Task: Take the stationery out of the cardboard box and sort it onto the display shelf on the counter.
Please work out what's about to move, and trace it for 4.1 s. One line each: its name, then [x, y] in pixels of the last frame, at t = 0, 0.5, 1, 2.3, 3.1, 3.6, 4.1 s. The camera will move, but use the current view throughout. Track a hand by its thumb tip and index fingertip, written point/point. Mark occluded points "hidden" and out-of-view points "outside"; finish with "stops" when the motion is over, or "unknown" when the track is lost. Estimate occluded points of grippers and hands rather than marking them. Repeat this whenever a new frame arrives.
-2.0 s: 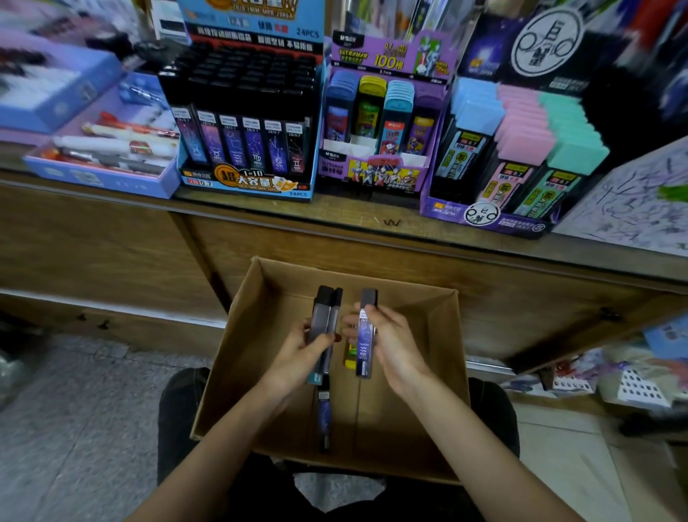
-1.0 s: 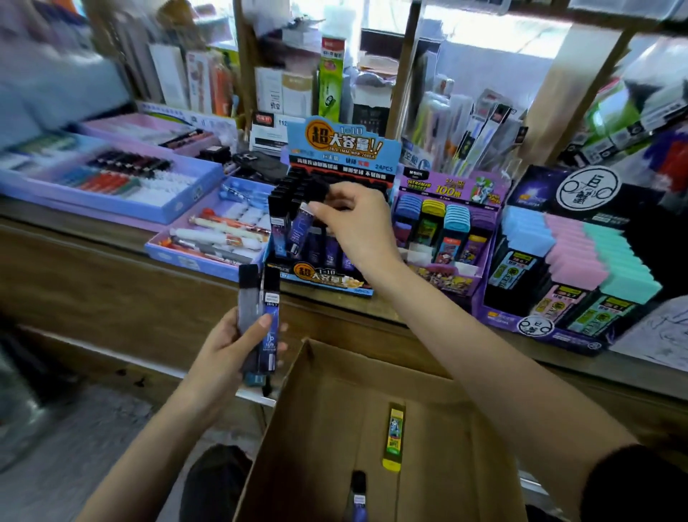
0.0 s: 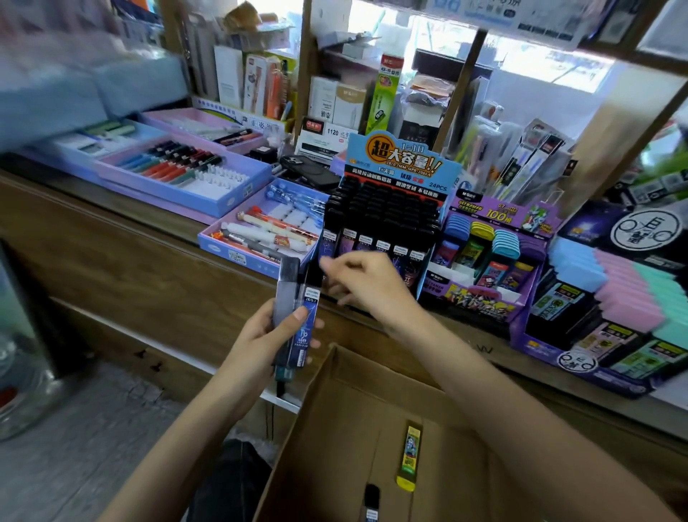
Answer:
blue pencil lead case with black cap: [306, 317] [369, 222] [347, 242] [345, 248] stops
teal pencil lead case with black cap: [285, 320] [289, 320] [287, 322] [380, 234] [368, 247] [364, 255] [364, 255]
blue pencil lead case with black cap: hidden hidden hidden [298, 311] [319, 314] [331, 311] [399, 254]
left hand: [305, 312]/[311, 302] [302, 304]/[313, 305] [300, 308]/[310, 310] [293, 289]/[327, 303] [322, 311]/[334, 308] [334, 305]/[343, 303] [358, 280]/[348, 257]
right hand: [322, 262]/[321, 276] [378, 204]/[390, 200] [353, 228]/[358, 220] [392, 209]/[389, 206] [380, 228]/[377, 226] [371, 239]/[376, 258] [414, 232]/[419, 233]

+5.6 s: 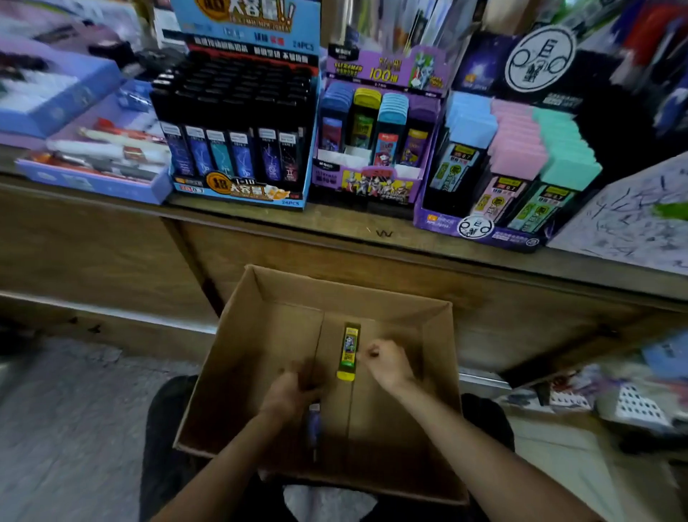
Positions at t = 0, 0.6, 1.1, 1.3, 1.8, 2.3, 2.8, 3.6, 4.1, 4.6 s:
dark blue pencil lead case with black cap: [314, 418] [309, 415] [301, 382] [296, 369] [311, 259] [241, 112] [254, 133] [269, 149] stops
yellow cartoon pencil lead case: [348, 352] [343, 356] [338, 372] [358, 359] [394, 263] [368, 203] [374, 210] [378, 211] [387, 113] [369, 103]
left hand: [321, 393]/[308, 374] [318, 409]/[311, 375] [300, 368]/[299, 367] [299, 349]/[301, 347] [312, 254]/[313, 241] [255, 111]/[254, 89] [267, 127]/[267, 107] [275, 141]/[272, 108] [283, 139]/[280, 100] [349, 202]/[356, 156]
right hand: [357, 356]/[359, 357] [336, 384]/[348, 345] [343, 388]/[347, 381] [365, 365]/[367, 356] [401, 253]/[400, 251] [379, 192]/[380, 180] [385, 200]/[385, 188] [389, 201]/[390, 190] [395, 106]/[402, 84] [367, 88]/[369, 79]

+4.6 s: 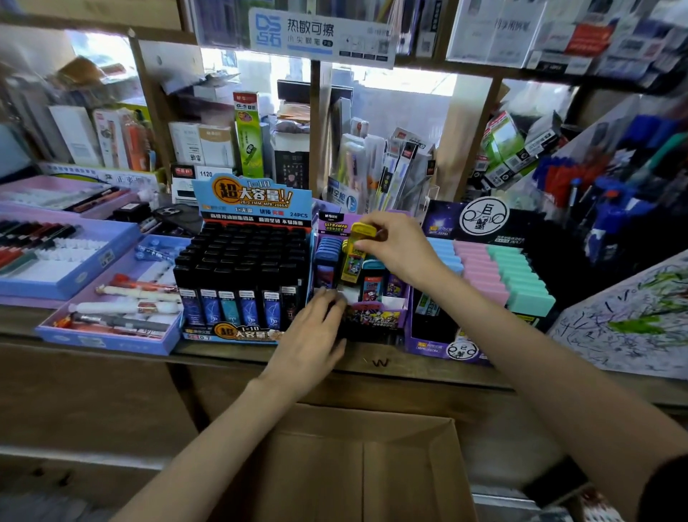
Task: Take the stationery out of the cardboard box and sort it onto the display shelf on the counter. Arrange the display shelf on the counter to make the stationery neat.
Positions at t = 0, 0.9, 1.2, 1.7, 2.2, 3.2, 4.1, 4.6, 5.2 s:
yellow cartoon pencil lead case: [356, 254] [351, 271] [351, 279] stops
left hand: [345, 335]/[348, 293] [340, 330]/[347, 304] [285, 352]/[286, 324] [271, 357]/[279, 328] [248, 336]/[194, 309] [217, 274]/[180, 248] [215, 226]/[223, 217] [230, 239]/[241, 223] [269, 246]/[270, 229]
right hand: [353, 243]/[354, 236] [350, 259]/[361, 234] [367, 308]/[364, 283] [376, 280]/[380, 263] [364, 322]/[369, 299] [334, 291]/[331, 279] [280, 235]/[306, 221] [256, 243]/[261, 225] [364, 257]/[359, 242]

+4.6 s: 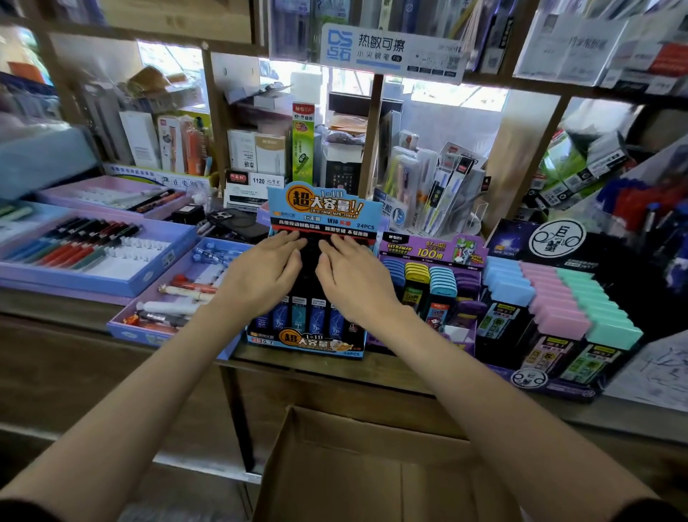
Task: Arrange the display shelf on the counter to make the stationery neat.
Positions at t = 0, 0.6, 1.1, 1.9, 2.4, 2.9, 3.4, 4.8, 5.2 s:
left hand: [296, 248]/[304, 232] [339, 257]/[340, 240] [421, 351]/[429, 320] [407, 331]/[401, 308] [403, 322]/[398, 296] [501, 315]/[495, 287] [552, 304]/[520, 268] [522, 311]/[524, 262] [516, 301]/[516, 273]
right hand: [321, 253]/[323, 235] [435, 274]/[428, 258] [463, 299]/[466, 290] [463, 281]/[459, 270] [464, 317]/[450, 297] [613, 300]/[609, 278] [587, 299]/[583, 282] [592, 284]/[590, 259] [564, 293]/[548, 276]

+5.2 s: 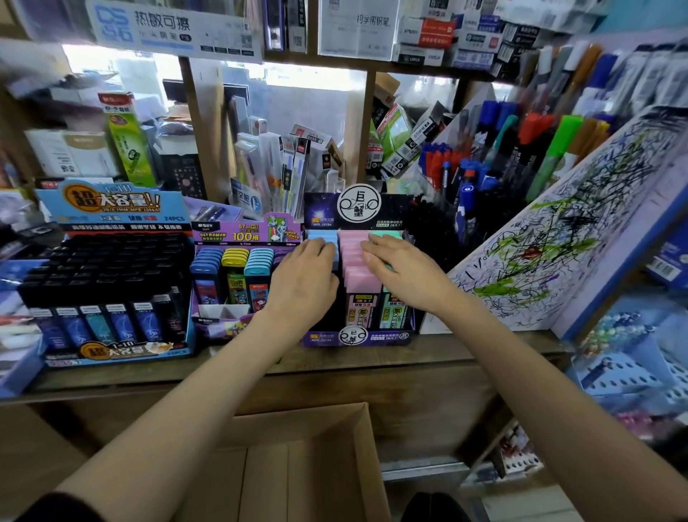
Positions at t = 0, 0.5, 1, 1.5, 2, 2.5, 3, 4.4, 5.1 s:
left hand: [328, 268]/[330, 242] [342, 270]/[329, 236] [352, 277]/[338, 260] [359, 290]/[353, 274] [351, 298]/[340, 282] [272, 321]/[270, 300] [332, 293]/[321, 273] [296, 310]/[291, 286] [182, 289]/[169, 250]
right hand: [364, 253]/[360, 240] [387, 241]/[393, 229] [395, 242]/[400, 229] [381, 276]/[380, 251] [372, 291]/[367, 263] [361, 278]/[367, 254] [400, 257]/[409, 233] [345, 249]/[343, 231] [302, 269]/[315, 236]

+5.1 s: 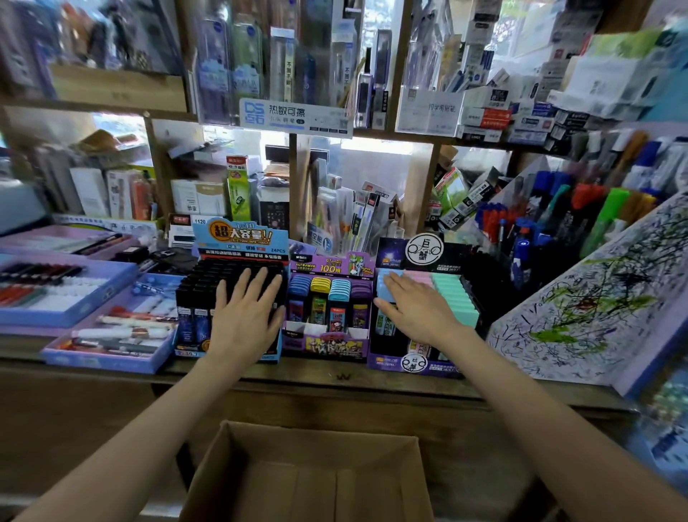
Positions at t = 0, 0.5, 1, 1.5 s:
left hand: [282, 304]/[275, 274] [283, 272]/[268, 268] [286, 267]/[262, 259] [291, 257]/[280, 245]
right hand: [375, 299]/[385, 274] [376, 299]/[385, 273] [376, 299]/[385, 273] [399, 279]/[394, 264]

